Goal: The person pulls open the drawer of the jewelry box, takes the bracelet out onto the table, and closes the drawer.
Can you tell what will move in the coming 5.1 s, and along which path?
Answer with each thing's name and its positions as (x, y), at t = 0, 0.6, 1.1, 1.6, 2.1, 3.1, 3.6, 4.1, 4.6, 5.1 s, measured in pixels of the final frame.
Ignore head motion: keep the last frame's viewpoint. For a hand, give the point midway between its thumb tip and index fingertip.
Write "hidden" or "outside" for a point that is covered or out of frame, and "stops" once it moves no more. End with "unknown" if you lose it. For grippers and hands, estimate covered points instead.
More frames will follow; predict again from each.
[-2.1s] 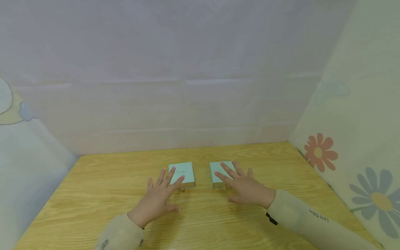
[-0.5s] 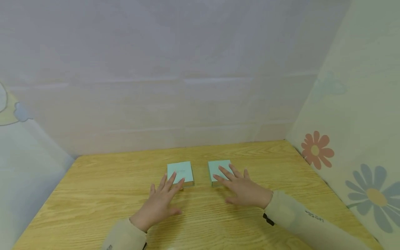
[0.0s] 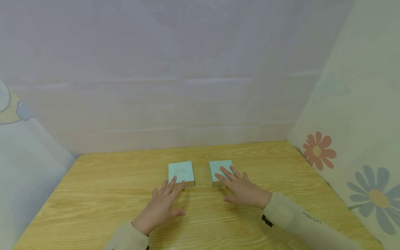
left hand: (189, 198) (185, 193) (179, 186) (175, 183) (171, 180) (165, 172) (166, 170) (167, 168) (170, 167) (171, 167)
right hand: (224, 187) (220, 190) (214, 191) (209, 193) (204, 195) (200, 196) (198, 195) (195, 191) (189, 194) (183, 193)

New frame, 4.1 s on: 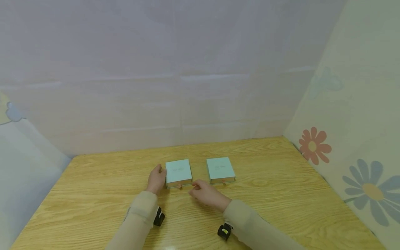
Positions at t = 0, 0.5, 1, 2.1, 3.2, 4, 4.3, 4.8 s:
right hand: (193, 189) (187, 193) (181, 192) (181, 190) (182, 192) (183, 195) stops

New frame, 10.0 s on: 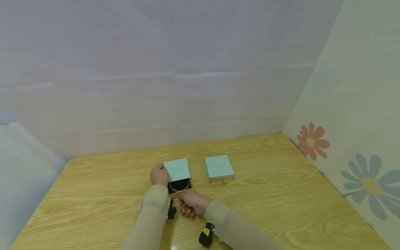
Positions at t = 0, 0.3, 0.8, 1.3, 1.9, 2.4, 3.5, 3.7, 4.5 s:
right hand: (184, 202) (184, 201) (184, 202) (184, 203) (185, 204) (185, 206) (180, 193) (180, 193) (179, 196)

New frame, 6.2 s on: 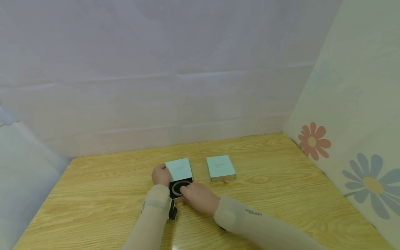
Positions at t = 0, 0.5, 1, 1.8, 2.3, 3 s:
pale pink bangle bracelet: (182, 188) (183, 190) (184, 193) (192, 185) (198, 187) (209, 185)
right hand: (187, 200) (186, 198) (188, 195) (198, 185) (204, 184) (217, 181)

